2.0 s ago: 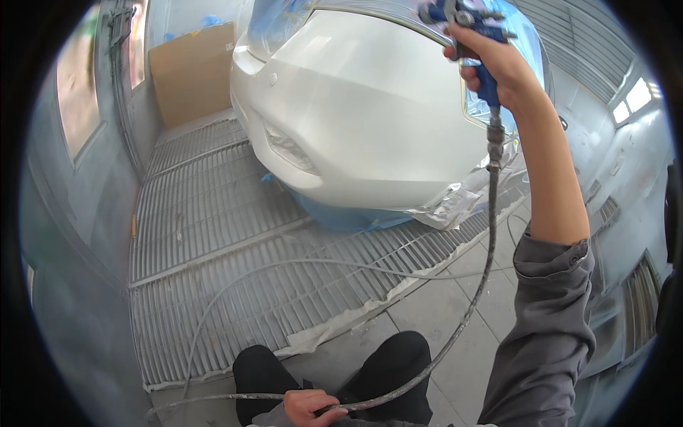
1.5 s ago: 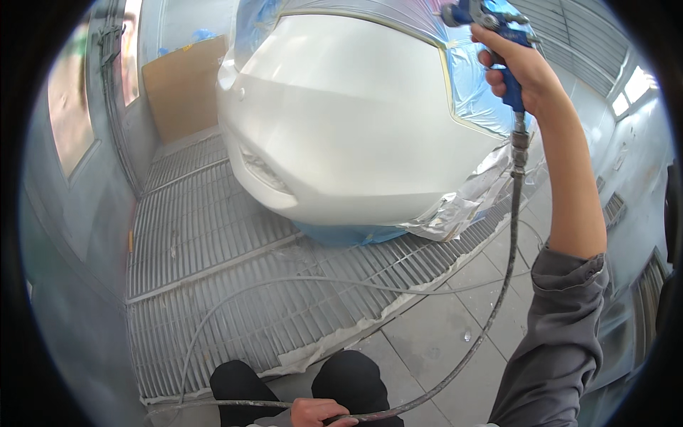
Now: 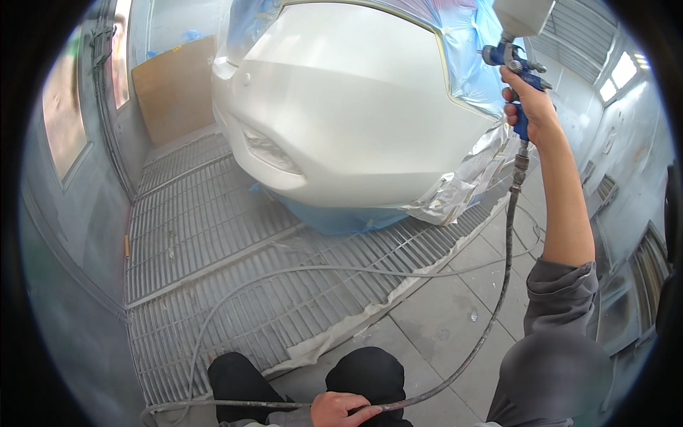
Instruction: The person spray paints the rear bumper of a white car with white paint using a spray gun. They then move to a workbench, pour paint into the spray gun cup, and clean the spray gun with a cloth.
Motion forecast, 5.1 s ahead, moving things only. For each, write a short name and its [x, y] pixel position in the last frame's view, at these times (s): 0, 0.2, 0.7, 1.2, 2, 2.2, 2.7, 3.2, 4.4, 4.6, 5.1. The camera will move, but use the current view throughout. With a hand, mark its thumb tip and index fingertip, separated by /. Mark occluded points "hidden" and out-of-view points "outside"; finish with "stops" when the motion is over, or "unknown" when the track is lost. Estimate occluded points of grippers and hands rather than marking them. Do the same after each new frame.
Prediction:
blue spray gun with white cup: [512, 60] [533, 83] [459, 52] [420, 78] [534, 129] [539, 137] [522, 144] [501, 138] [491, 155] [510, 156] [512, 169]
gray air hose: [470, 359] [483, 346] [449, 385] [445, 367] [493, 299] [490, 293] [488, 317] [451, 380] [467, 342] [474, 327] [467, 321]
round translucent cup lid: hidden [558, 12] hidden hidden [559, 78] [562, 90] [554, 86] [540, 43] [538, 91] [551, 108] [542, 122]
left hand: [373, 409]/[365, 408] [372, 405]/[368, 402] [356, 420]/[357, 417] [369, 406]/[360, 407] [412, 362]/[398, 367] [412, 359]/[395, 364] [401, 378]/[386, 379] [375, 412]/[352, 410] [395, 385]/[381, 387] [397, 381]/[385, 383] [391, 375]/[382, 376]
right hand: [500, 67]/[505, 82] [518, 90]/[522, 105] [441, 67]/[456, 88] [408, 97]/[416, 114] [527, 134]/[529, 145] [529, 140]/[529, 151] [513, 154]/[514, 164] [487, 150]/[492, 167] [481, 165]/[485, 179] [501, 164]/[503, 176] [503, 173]/[503, 183]

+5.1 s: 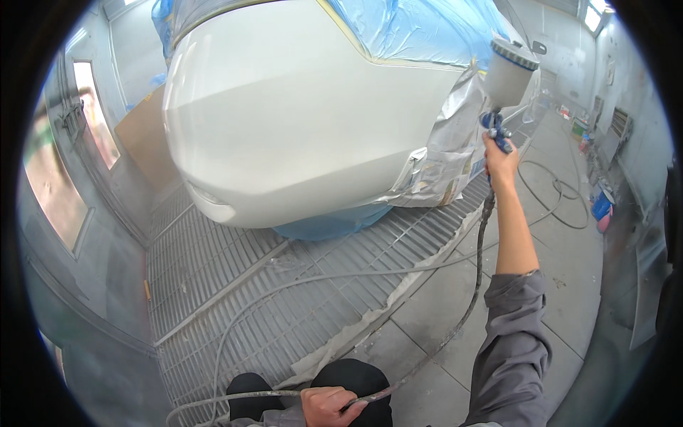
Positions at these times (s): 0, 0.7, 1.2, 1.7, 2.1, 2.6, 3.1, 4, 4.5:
blue spray gun with white cup: [495, 124] [400, 145] [235, 185] [267, 205] [434, 157] [494, 145] [424, 184] [259, 258] [437, 190]
gray air hose: [448, 339] [377, 401] outside [334, 412] [398, 372] [423, 337] [392, 374] [325, 407] [385, 356]
round translucent cup lid: [515, 53] [414, 7] [187, 22] [261, 57] [480, 64] [528, 81] [458, 88] [243, 150] [489, 119]
left hand: [361, 401]/[350, 403] outside outside outside [350, 411]/[332, 409] [362, 399]/[344, 397] [354, 418]/[336, 414] [324, 417]/[305, 412] [364, 390]/[347, 387]
right hand: [485, 132]/[487, 145] [389, 168]/[401, 192] [232, 219]/[253, 224] [263, 231]/[279, 246] [425, 176]/[434, 197] [480, 157]/[481, 168] [416, 203]/[422, 220] [255, 273]/[265, 266] [426, 207]/[431, 223]

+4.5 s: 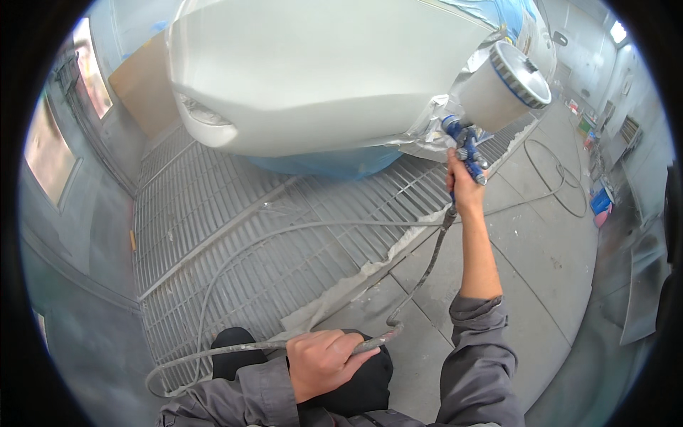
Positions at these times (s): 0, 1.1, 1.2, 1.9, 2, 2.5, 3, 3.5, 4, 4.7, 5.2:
blue spray gun with white cup: [462, 135] [321, 197] [311, 201] [408, 170] [429, 164] [460, 164] [333, 229] [285, 237] [396, 190] [473, 188] hidden
gray air hose: [399, 310] [325, 344] [319, 345] [342, 323] [357, 316] [373, 300] [339, 329] [321, 327] [352, 304] [357, 272] hidden
round translucent cup lid: [523, 74] [382, 109] [365, 108] [476, 116] [494, 117] [517, 130] [401, 203] [333, 216] [462, 178] [582, 182] hidden
left hand: [374, 350]/[355, 346] [324, 362]/[302, 360] [319, 362]/[299, 359] [348, 351]/[329, 346] [353, 346]/[335, 341] [360, 340]/[344, 336] [329, 362]/[310, 355] [315, 361]/[294, 357] [350, 340]/[335, 333] [350, 331]/[334, 327] outside
right hand: [449, 150]/[453, 168] [310, 207]/[319, 199] [297, 209]/[306, 200] [393, 186]/[398, 193] [415, 179]/[419, 187] [444, 175]/[445, 183] [318, 231]/[320, 228] [272, 242]/[275, 240] [381, 199]/[384, 207] [449, 196]/[447, 191] unknown

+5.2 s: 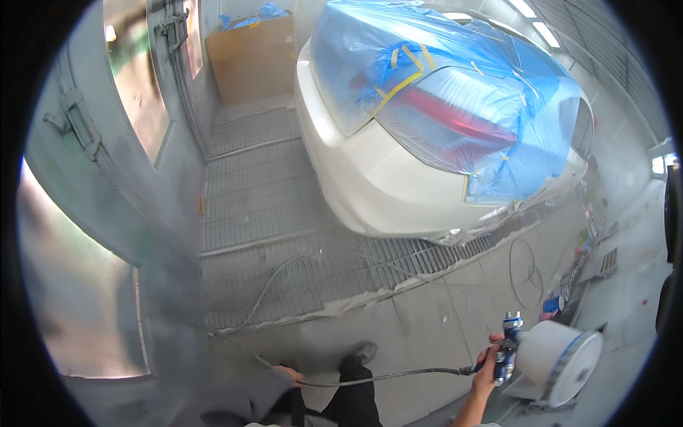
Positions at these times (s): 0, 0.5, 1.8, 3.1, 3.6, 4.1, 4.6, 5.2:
blue spray gun with white cup: [510, 344] [524, 423] [634, 293] [632, 220] [629, 208] [624, 199] [617, 175] [599, 174]
gray air hose: [390, 376] outside [619, 272] [622, 210] [619, 201] [614, 192] [611, 176] [595, 186]
round translucent cup lid: [576, 369] [598, 397] [658, 305] [647, 222] [642, 204] [636, 196] [618, 180] [598, 164]
right hand: [493, 346]/[497, 337] outside [632, 290]/[628, 291] [631, 219]/[628, 220] [628, 207]/[626, 208] [624, 199]/[621, 200] [617, 176]/[614, 176] [600, 176]/[600, 176]

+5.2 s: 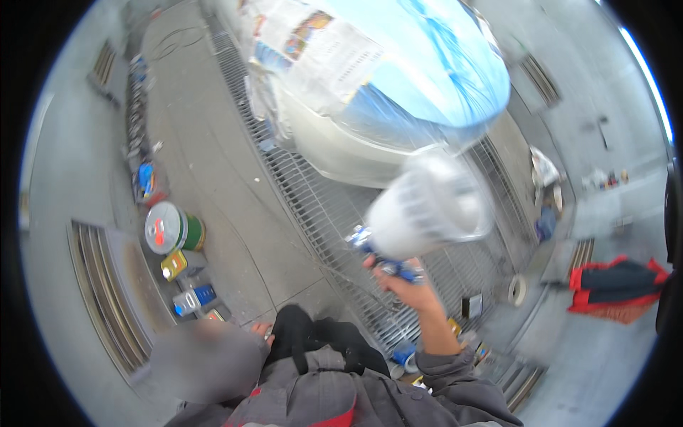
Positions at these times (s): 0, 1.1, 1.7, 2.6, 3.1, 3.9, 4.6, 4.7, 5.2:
blue spray gun with white cup: [382, 251] [258, 355] [266, 369] [269, 380] [265, 355] [257, 382] [346, 413] [361, 408] [393, 403]
gray air hose: [320, 267] [301, 322] [273, 284] [253, 305] [250, 316] [291, 369] [325, 383] [335, 381] [335, 373]
round translucent cup lid: [454, 194] [246, 378] [257, 390] [282, 422] [303, 373] [293, 374] [386, 403] [396, 397] [414, 376]
right hand: [375, 275]/[370, 262] [267, 354]/[252, 352] [270, 369]/[262, 371] [276, 376]/[267, 379] [269, 361]/[265, 364] [268, 381]/[264, 379] [342, 402]/[342, 413] [354, 397]/[357, 407] [382, 394]/[391, 402]

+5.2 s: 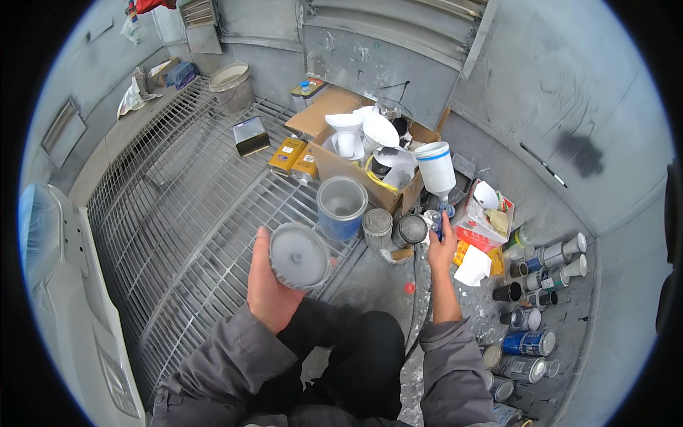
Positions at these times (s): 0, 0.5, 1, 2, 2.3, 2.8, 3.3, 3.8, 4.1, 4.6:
blue spray gun with white cup: [444, 207] [460, 170] [464, 120] [598, 249] [574, 365] outside [458, 426] [445, 322] [356, 288] [316, 291]
gray air hose: [412, 347] [428, 361] [436, 367] [488, 377] [466, 408] outside outside [406, 394] [352, 366] [379, 374]
round translucent cup lid: [299, 256] [273, 257] [274, 251] [466, 296] [430, 292] [446, 338] stops
left hand: [259, 229]/[306, 226] [244, 233]/[287, 230] [250, 229]/[292, 227] [435, 245]/[461, 267] [436, 269]/[430, 291] [435, 321]/[433, 319] [417, 312]/[420, 311] outside outside [327, 329]/[317, 322]
right hand: [432, 234]/[444, 212] [457, 194]/[458, 172] [465, 142]/[459, 129] [581, 265]/[594, 259] [556, 370]/[563, 369] outside outside [438, 333]/[431, 336] [349, 303]/[351, 308] [314, 303]/[323, 302]

